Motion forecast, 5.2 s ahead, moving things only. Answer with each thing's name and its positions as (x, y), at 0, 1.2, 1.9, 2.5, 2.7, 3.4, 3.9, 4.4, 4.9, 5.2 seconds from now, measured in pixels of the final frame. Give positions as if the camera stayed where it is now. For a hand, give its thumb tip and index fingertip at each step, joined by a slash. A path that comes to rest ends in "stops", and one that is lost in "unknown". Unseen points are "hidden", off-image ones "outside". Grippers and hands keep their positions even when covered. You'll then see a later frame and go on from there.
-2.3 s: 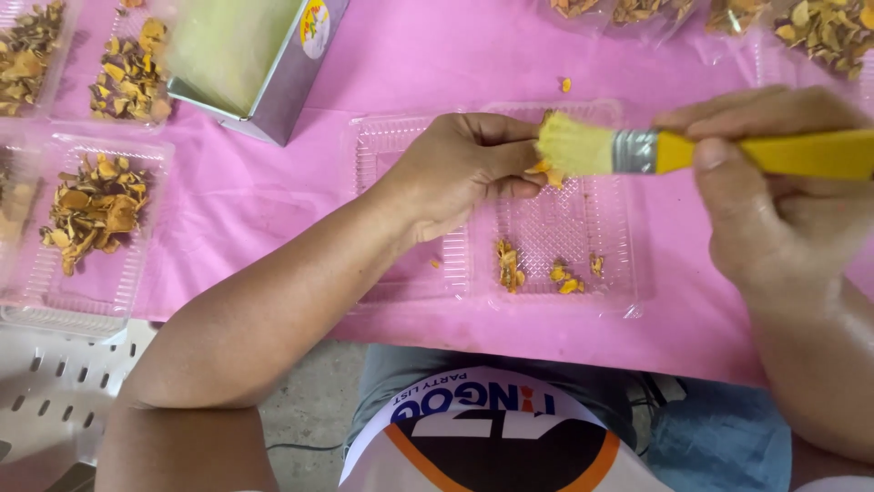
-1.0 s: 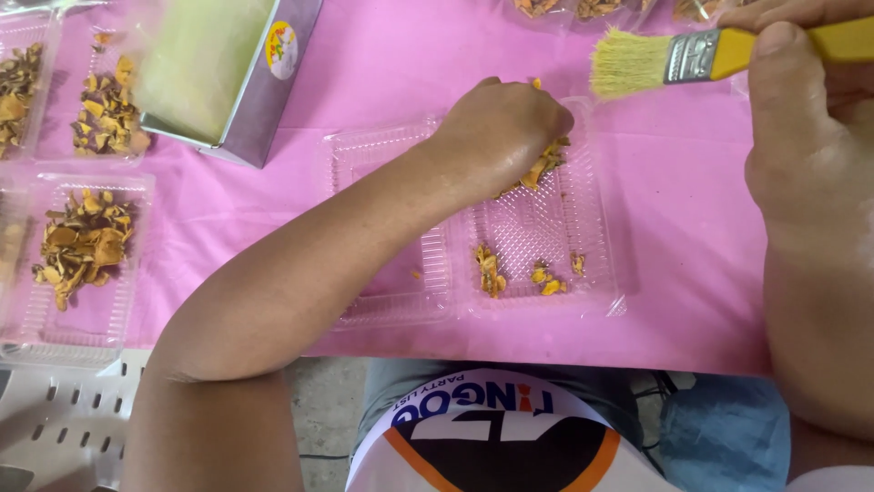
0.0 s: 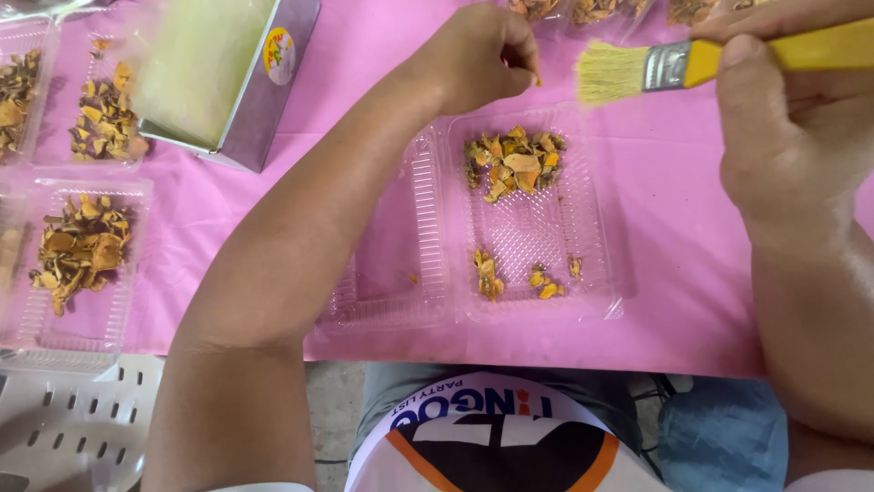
yellow-handled paintbrush: (751, 57) (656, 124) (672, 119) (660, 244) (654, 206) (651, 185) (698, 139) (724, 88) (723, 90) (713, 96)
small clump of dried turmeric slices: (488, 273) hidden hidden (489, 209) (490, 218) (488, 200) (503, 158) hidden hidden hidden
round dried turmeric slice: hidden hidden hidden hidden hidden (482, 233) (482, 233) (482, 233) (482, 233) (486, 205)
left hand: (522, 79)/(530, 87) (459, 277)/(470, 304) (476, 297)/(479, 300) (483, 218)/(485, 198) (483, 222)/(483, 199) (488, 199)/(491, 178) (499, 165)/(496, 150) (477, 156)/(504, 154) (490, 161)/(490, 178) (471, 237)/(467, 247)
right hand: (739, 35)/(718, 36) (615, 110)/(615, 107) (631, 102)/(627, 97) (615, 233)/(600, 227) (623, 210)/(619, 201) (641, 169)/(637, 159) (681, 105)/(672, 122) (721, 59)/(704, 68) (725, 61)/(709, 69) (712, 68)/(685, 79)

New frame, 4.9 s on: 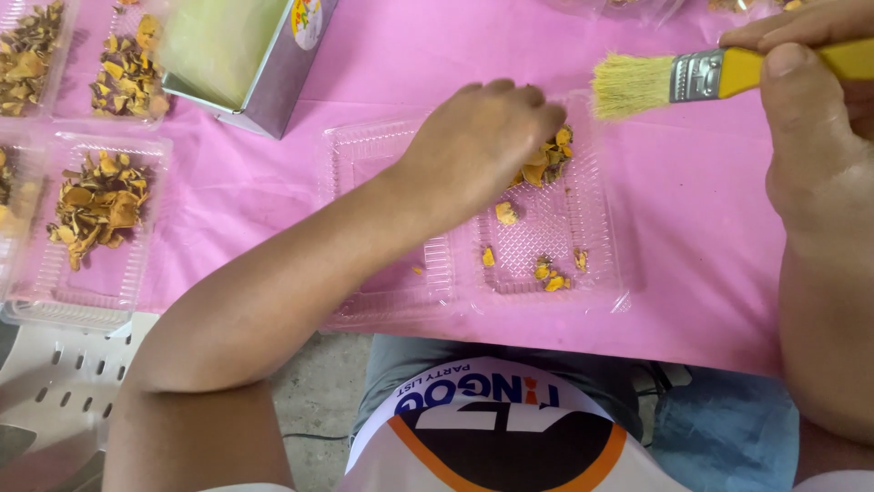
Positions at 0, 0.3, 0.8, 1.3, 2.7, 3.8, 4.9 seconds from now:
yellow-handled paintbrush: (778, 67) (767, 73) (701, 149) (771, 76) (728, 97) (726, 112) (704, 134)
round dried turmeric slice: (507, 212) (514, 181) (528, 119) hidden hidden hidden hidden
left hand: (518, 138)/(518, 155) (492, 216)/(487, 226) (523, 122)/(534, 118) (498, 132)/(508, 141) (542, 299)/(525, 304) (520, 135)/(491, 151) (481, 168)/(477, 163)
right hand: (785, 35)/(764, 45) (771, 42)/(737, 55) (682, 128)/(674, 127) (780, 53)/(760, 52) (702, 76)/(687, 76) (699, 89)/(695, 93) (669, 114)/(674, 109)

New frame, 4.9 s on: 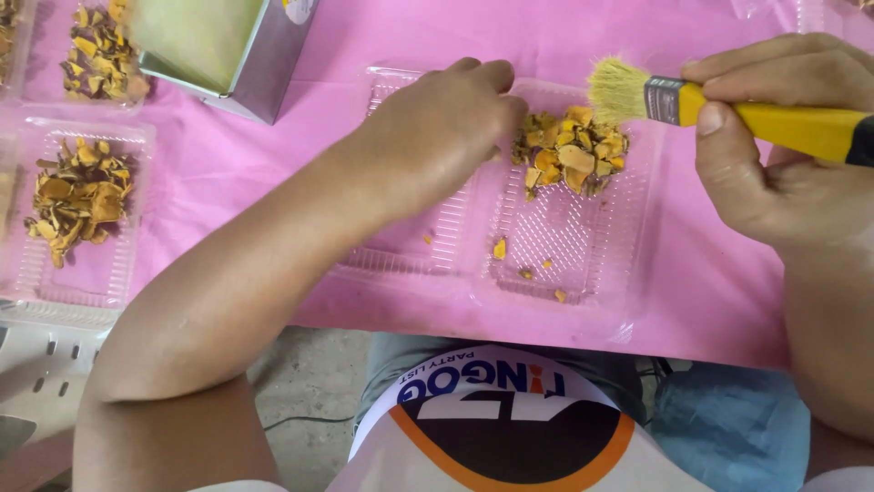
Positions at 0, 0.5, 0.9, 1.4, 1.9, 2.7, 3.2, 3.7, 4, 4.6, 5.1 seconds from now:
yellow-handled paintbrush: (744, 116) (748, 116) (753, 115) (755, 115) (753, 117) (738, 153) (777, 86) (745, 89) (774, 90) (784, 87) (786, 80)
clear plastic clamshell container: (485, 194) (471, 179) stops
small yellow turmeric chip: (500, 247) hidden hidden hidden hidden (546, 60) hidden hidden hidden hidden hidden
left hand: (489, 151)/(486, 146) (490, 266)/(507, 279) (488, 261)/(508, 263) (478, 266)/(508, 271) (481, 268)/(505, 296) (540, 65)/(546, 58) (515, 118)/(522, 134) (512, 267)/(523, 246) (499, 259)/(521, 246) (542, 81)/(549, 99) (551, 217)/(544, 219)
right hand: (705, 94)/(711, 87) (703, 94)/(712, 86) (714, 91)/(724, 86) (714, 94)/(722, 84) (711, 93)/(718, 83) (712, 125)/(703, 115) (773, 57)/(758, 53) (742, 69)/(726, 59) (780, 72)/(761, 63) (793, 67)/(770, 63) (796, 54)/(771, 57)

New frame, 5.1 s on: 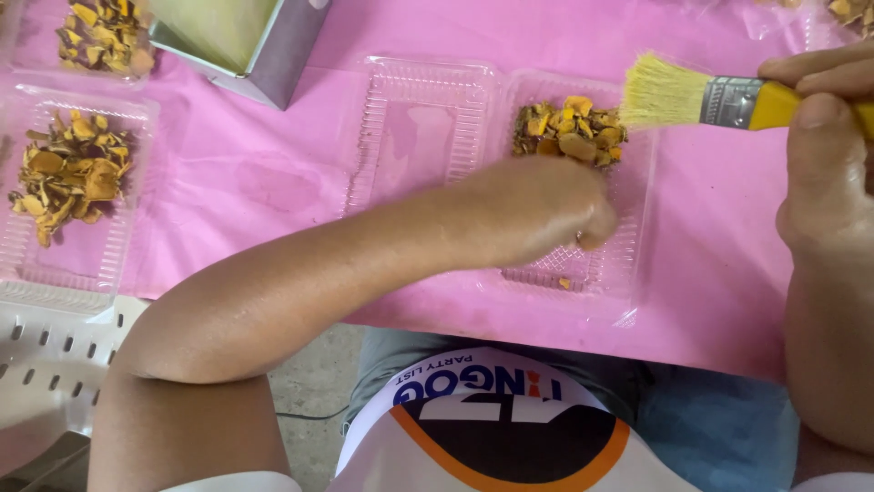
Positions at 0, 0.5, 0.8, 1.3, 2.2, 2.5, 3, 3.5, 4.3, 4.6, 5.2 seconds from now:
yellow-handled paintbrush: (813, 111) (818, 115) (823, 120) (813, 120) (457, 217) (409, 222) stops
left hand: (574, 228)/(570, 229) (555, 283)/(555, 266) (580, 228)/(580, 238) (587, 84)/(593, 96) (547, 424)/(534, 430) (490, 481)/(449, 447) (265, 118)/(145, 37) (276, 66)/outside (258, 44)/outside (319, 28)/outside outside
right hand: (827, 87)/(800, 88) (793, 90)/(806, 78) (806, 95)/(806, 82) (785, 101)/(790, 85) (501, 230)/(451, 235) (426, 241)/(397, 243) (348, 36)/outside outside outside outside (529, 114)/(508, 14)

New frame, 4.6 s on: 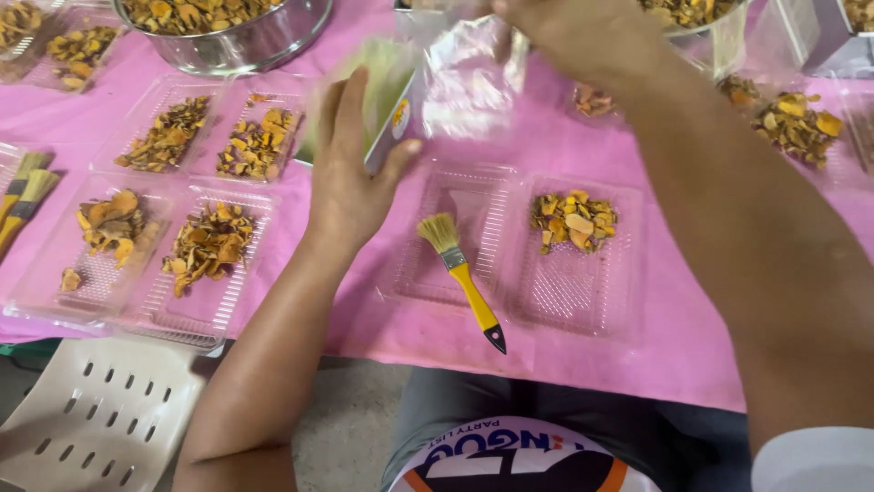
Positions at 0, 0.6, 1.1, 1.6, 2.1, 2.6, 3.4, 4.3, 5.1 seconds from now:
clear plastic clamshell container: (515, 250) (515, 250) (515, 250) (515, 250) (515, 250) (528, 246) (554, 248) stops
small clear zip bag: (471, 79) (508, 118) (556, 179) (559, 266) (586, 231) (609, 235) (588, 155) (613, 160) (565, 160)
left hand: (417, 141)/(365, 72) (497, 98)/(509, 99) (505, 91)/(495, 56) (509, 119)/(483, 81) (522, 139)/(540, 119) (536, 354)/(551, 310) (603, 166)/(604, 67) (612, 232)/(621, 89) (528, 177)/(562, 109)
right hand: (501, 2)/(483, 45) (554, 192)/(536, 132) (640, 103)/(631, 96) (570, 270)/(527, 229) (642, 210)/(631, 201) (659, 217)/(655, 219) (600, 140)/(599, 132) (620, 166)/(614, 140) (619, 212)/(584, 179)

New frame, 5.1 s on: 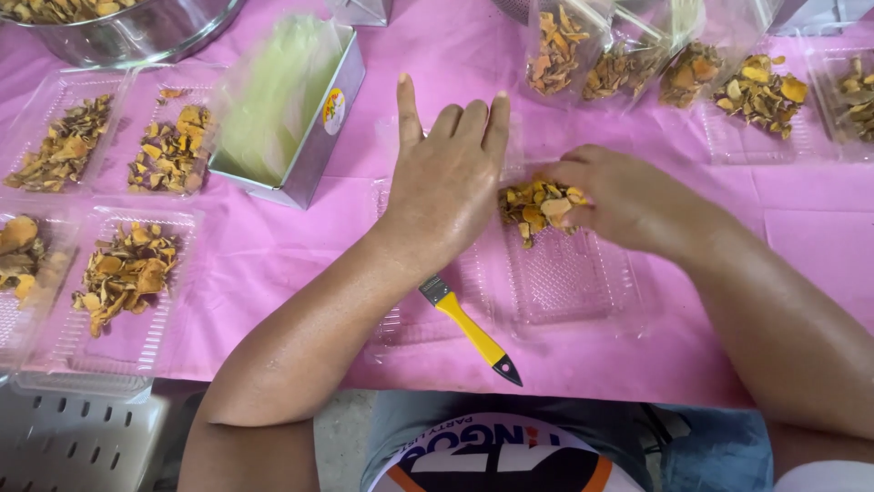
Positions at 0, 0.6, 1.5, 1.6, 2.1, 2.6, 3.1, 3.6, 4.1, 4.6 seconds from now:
small clear zip bag: (508, 153) (520, 173) (545, 166) (546, 167) (509, 104) (497, 109) (527, 158) (535, 206) (578, 166) (557, 180)
left hand: (471, 174)/(499, 96) (499, 207)/(513, 118) (534, 216)/(534, 86) (540, 219)/(540, 89) (520, 153)/outside (471, 124)/outside (529, 205)/(498, 23) (537, 258)/(569, 82) (544, 244)/(534, 67) (556, 266)/(550, 105)
right hand: (572, 205)/(534, 169) (550, 184)/(545, 172) (570, 171)/(565, 136) (567, 165)/(557, 149) (559, 163)/(550, 147) (559, 157)/(521, 116) (562, 204)/(585, 94) (558, 257)/(546, 240) (591, 202)/(551, 179) (569, 221)/(539, 218)

